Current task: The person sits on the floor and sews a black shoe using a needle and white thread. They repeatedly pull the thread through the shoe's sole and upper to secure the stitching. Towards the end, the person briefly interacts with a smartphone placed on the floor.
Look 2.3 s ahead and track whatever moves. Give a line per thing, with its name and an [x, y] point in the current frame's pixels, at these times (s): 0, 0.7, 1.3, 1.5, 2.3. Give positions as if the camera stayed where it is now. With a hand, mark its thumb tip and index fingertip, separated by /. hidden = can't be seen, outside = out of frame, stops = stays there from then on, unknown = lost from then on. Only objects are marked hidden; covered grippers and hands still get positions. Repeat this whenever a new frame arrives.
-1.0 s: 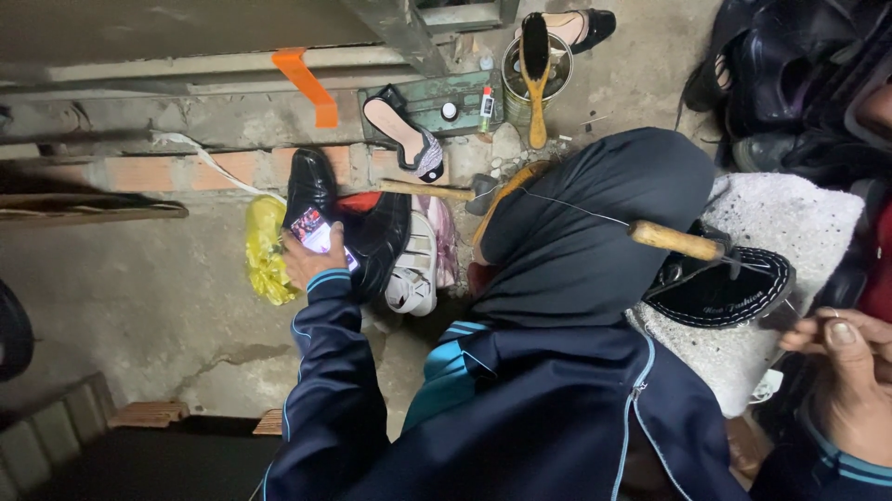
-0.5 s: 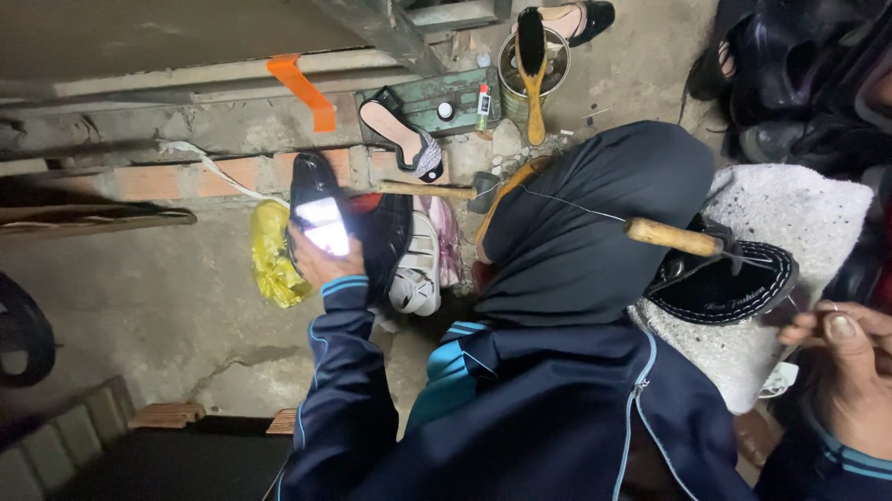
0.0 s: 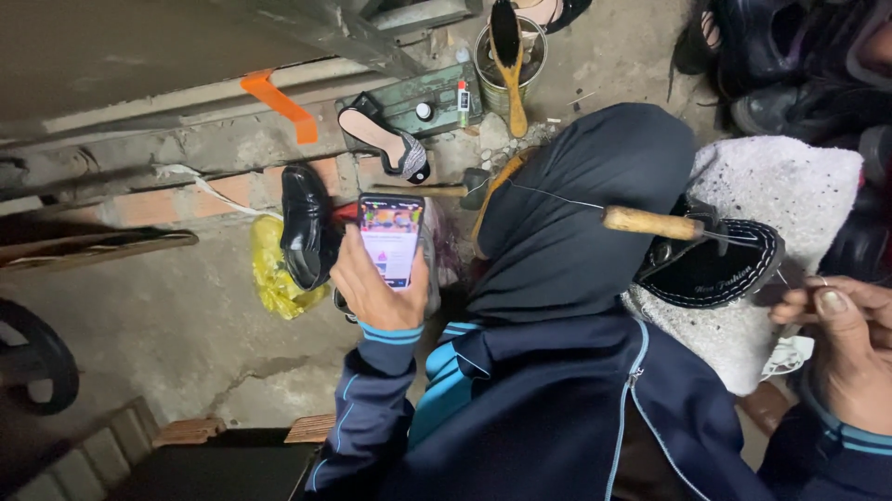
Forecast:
black smartphone with lit screen: [390, 241] [407, 247] [408, 246] [406, 245] [345, 227]
left hand: [419, 251]/[351, 232] [435, 255]/[370, 234] [435, 257]/[370, 232] [435, 256]/[365, 233] [376, 236]/[308, 215]

